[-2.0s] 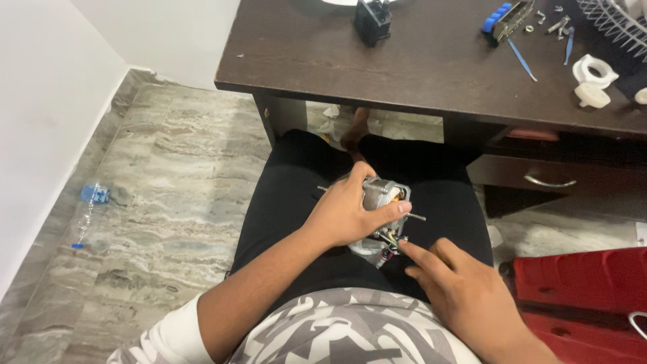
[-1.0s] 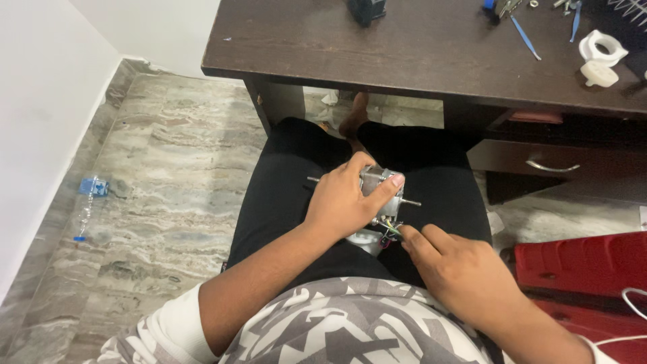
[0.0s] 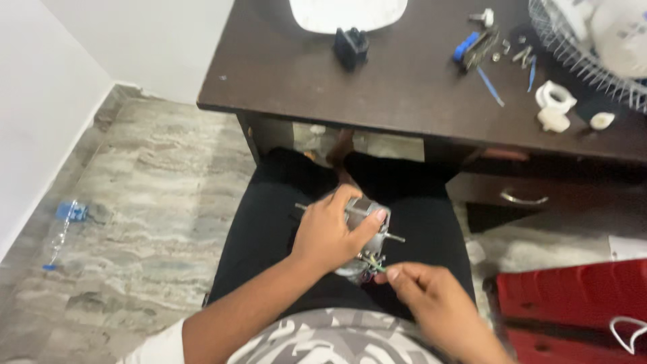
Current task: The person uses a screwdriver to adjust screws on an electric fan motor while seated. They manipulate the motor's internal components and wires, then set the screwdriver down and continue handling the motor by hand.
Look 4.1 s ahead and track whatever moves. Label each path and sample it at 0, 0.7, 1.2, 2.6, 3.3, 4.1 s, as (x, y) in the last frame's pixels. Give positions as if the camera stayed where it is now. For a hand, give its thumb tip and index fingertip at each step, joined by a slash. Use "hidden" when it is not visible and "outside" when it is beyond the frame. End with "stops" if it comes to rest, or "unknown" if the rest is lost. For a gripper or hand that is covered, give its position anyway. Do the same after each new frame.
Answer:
gray electric fan motor with wires and white bracket: (364, 227) (360, 229) (348, 209) (359, 194) (344, 212) (334, 199)
green-handled screwdriver: (380, 268) (441, 120) (446, 93) stops
left hand: (381, 213)/(360, 202) (353, 203)/(349, 207) (322, 178)/(336, 187) (315, 159)/(338, 186) (322, 177)/(348, 192) (318, 176)/(338, 188)
right hand: (394, 274)/(383, 282) (438, 123)/(449, 107) (428, 225)/(413, 212) (390, 250)/(370, 244) (383, 237)/(365, 242) (381, 223)/(377, 218)

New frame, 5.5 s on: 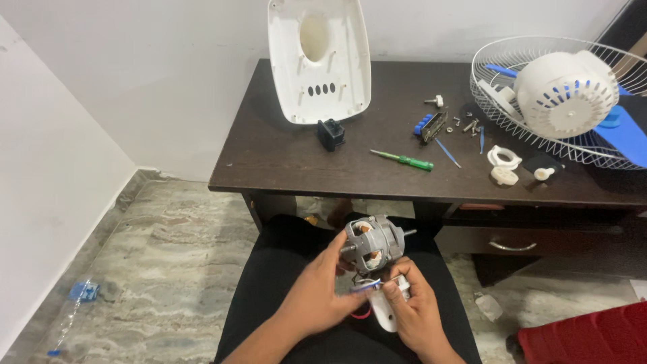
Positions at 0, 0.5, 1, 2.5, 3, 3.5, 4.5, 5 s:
gray electric fan motor with wires and white bracket: (373, 243) (374, 242) (389, 258) (355, 236) (358, 236) (357, 237) (354, 239) (351, 238)
left hand: (371, 295)/(344, 229) (330, 271)/(340, 258) (326, 290)/(337, 282) (335, 234)/(361, 235) (357, 273)/(348, 233) (345, 274)/(344, 227) (336, 266)/(335, 231) (328, 261)/(332, 227)
right hand: (385, 282)/(388, 283) (380, 271)/(384, 274) (385, 279)/(400, 281) (388, 262)/(380, 263) (373, 268)/(371, 266) (379, 263)/(375, 263) (341, 304)/(376, 249) (361, 294)/(370, 246)

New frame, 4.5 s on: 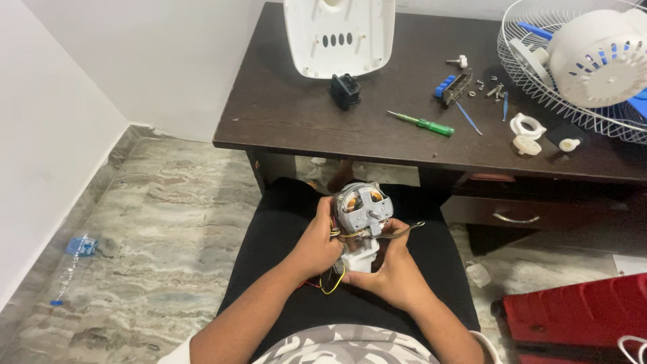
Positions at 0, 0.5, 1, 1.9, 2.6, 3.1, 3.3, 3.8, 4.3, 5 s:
gray electric fan motor with wires and white bracket: (362, 209) (359, 209) (356, 201) (353, 200) (347, 202) (346, 203) (345, 203) (353, 209) (359, 213) (356, 215)
left hand: (341, 236)/(342, 200) (333, 231)/(339, 196) (341, 228)/(338, 203) (343, 226)/(338, 197) (344, 232)/(343, 191) (350, 225)/(347, 200) (349, 223)/(347, 198) (356, 229)/(353, 206) (360, 237)/(357, 207) (360, 233)/(356, 214)
right hand: (346, 274)/(384, 221) (367, 265)/(378, 218) (377, 254)/(382, 210) (364, 257)/(374, 225) (356, 266)/(372, 219) (354, 267)/(373, 222) (361, 260)/(369, 223) (372, 253)/(367, 231) (362, 250)/(367, 242) (370, 246)/(369, 244)

